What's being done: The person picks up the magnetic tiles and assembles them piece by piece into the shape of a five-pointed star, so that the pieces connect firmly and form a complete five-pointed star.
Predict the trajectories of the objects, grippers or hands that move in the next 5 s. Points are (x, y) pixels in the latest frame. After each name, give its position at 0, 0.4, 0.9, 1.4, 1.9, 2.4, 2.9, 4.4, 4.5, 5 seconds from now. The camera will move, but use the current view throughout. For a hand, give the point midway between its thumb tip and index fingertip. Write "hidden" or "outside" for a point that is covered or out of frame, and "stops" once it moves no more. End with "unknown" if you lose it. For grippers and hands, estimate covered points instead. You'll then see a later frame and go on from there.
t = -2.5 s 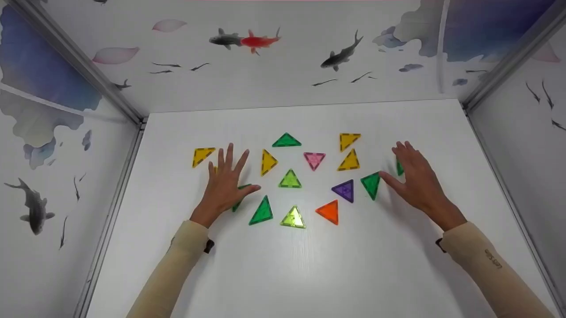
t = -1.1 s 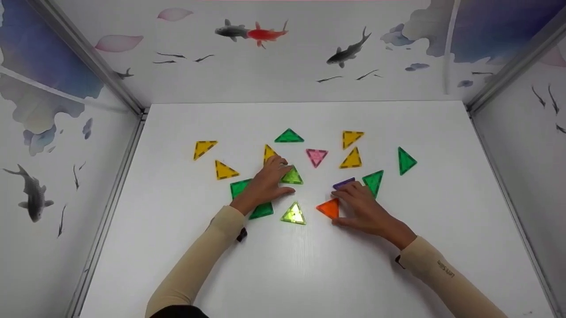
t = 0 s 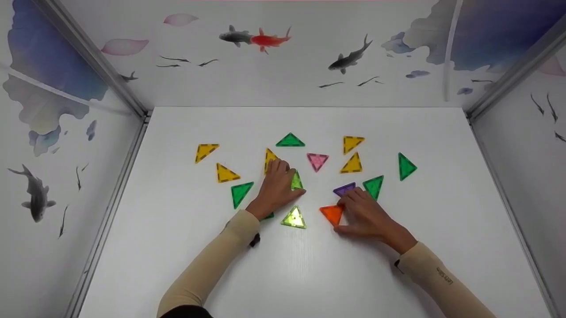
orange triangle tile: (333, 214) (331, 202) (319, 187) (308, 185) stops
purple triangle tile: (344, 189) (344, 189) (344, 189) (344, 189) (344, 189) (344, 189) (347, 194) (327, 210) (324, 213) (312, 214)
left hand: (305, 181) (304, 187) (304, 189) (304, 188) (304, 188) (301, 189) (302, 210) (305, 217) stops
right hand: (339, 217) (337, 206) (326, 191) (315, 189) (313, 188) (333, 189) (353, 195) (334, 213) (331, 214) (319, 216)

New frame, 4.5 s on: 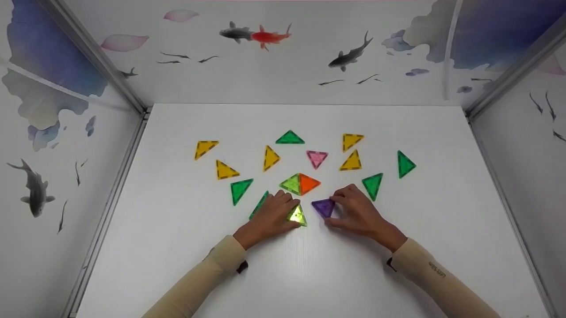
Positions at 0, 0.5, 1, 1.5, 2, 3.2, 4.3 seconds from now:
purple triangle tile: (324, 208) (312, 209) stops
pink triangle tile: (317, 158) (317, 158) (317, 158) (317, 158) (317, 158) (317, 158) (324, 186)
right hand: (331, 211) (318, 213) (315, 216) (317, 209) (325, 177) (323, 164) (331, 191)

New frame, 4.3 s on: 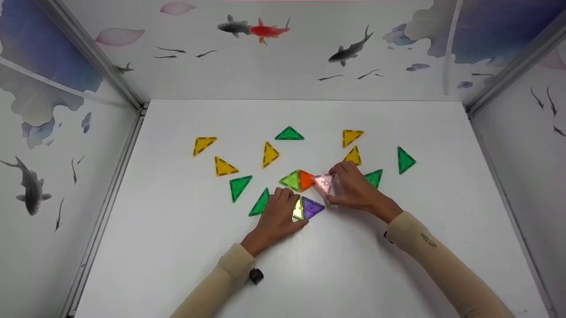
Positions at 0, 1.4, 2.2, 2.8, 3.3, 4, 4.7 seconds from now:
light green triangle tile: (291, 180) (291, 180) (306, 169) stops
orange triangle tile: (305, 180) (305, 180) (321, 169) stops
light green triangle tile: (297, 209) (299, 207) (308, 194) stops
purple triangle tile: (310, 208) (311, 205) (321, 193) stops
pink triangle tile: (324, 183) (316, 194) (327, 182) stops
left hand: (307, 209) (308, 207) (319, 194) (297, 190) (276, 200) (276, 201) (275, 196)
right hand: (330, 188) (324, 188) (335, 179) (362, 174) (377, 181) stops

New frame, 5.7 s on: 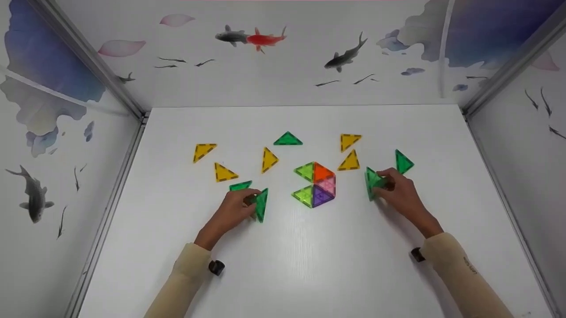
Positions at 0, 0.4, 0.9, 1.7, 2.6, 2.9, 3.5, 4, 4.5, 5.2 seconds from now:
dark green triangle tile: (261, 204) (277, 198) (293, 197) (304, 198) (297, 201) (280, 207) (266, 210) stops
dark green triangle tile: (373, 181) (354, 186) (331, 192) (318, 197) (308, 201) (292, 207) (278, 210) (280, 210) stops
left hand: (265, 200) (280, 195) (295, 194) (304, 195) (298, 198) (281, 204) (267, 206) (269, 206) (287, 186) (332, 160)
right hand: (378, 182) (359, 185) (338, 192) (327, 196) (317, 200) (303, 205) (289, 208) (292, 208) (337, 172) (350, 161)

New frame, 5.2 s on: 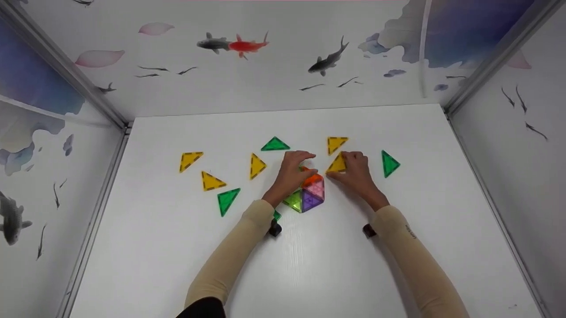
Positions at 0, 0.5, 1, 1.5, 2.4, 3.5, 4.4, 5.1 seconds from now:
yellow triangle tile: (335, 143) (335, 143) (336, 143) (330, 152) stops
left hand: (320, 163) (327, 151) (337, 147) (331, 157) (308, 157) (240, 190) (232, 201) (225, 196)
right hand: (338, 164) (336, 164) (337, 163) (339, 159) (369, 161) (393, 169) (394, 171) (402, 169)

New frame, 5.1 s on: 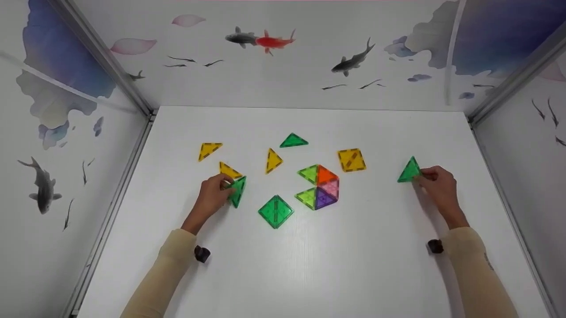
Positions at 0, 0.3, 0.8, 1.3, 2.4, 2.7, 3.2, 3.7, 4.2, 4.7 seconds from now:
dark green triangle tile: (270, 212) (270, 212) (270, 212) (270, 212) (270, 212) (270, 212) (270, 212) (270, 212) (260, 214) (252, 212)
dark green triangle tile: (283, 212) (283, 212) (283, 212) (283, 212) (283, 212) (283, 212) (283, 212) (283, 212) (271, 216) (266, 213)
dark green triangle tile: (237, 190) (237, 188) (243, 185) (260, 187) (297, 195) (301, 197) (294, 197) (263, 198) (240, 199) (234, 196)
dark green triangle tile: (410, 171) (411, 172) (398, 173) (374, 180) (322, 197) (316, 197) (305, 197) (274, 198) (251, 199) (246, 196)
left hand: (240, 187) (239, 184) (245, 182) (261, 185) (297, 193) (301, 194) (292, 194) (261, 195) (238, 197) (233, 193)
right hand: (420, 175) (422, 175) (409, 176) (384, 181) (335, 198) (329, 198) (316, 197) (286, 196) (264, 197) (259, 194)

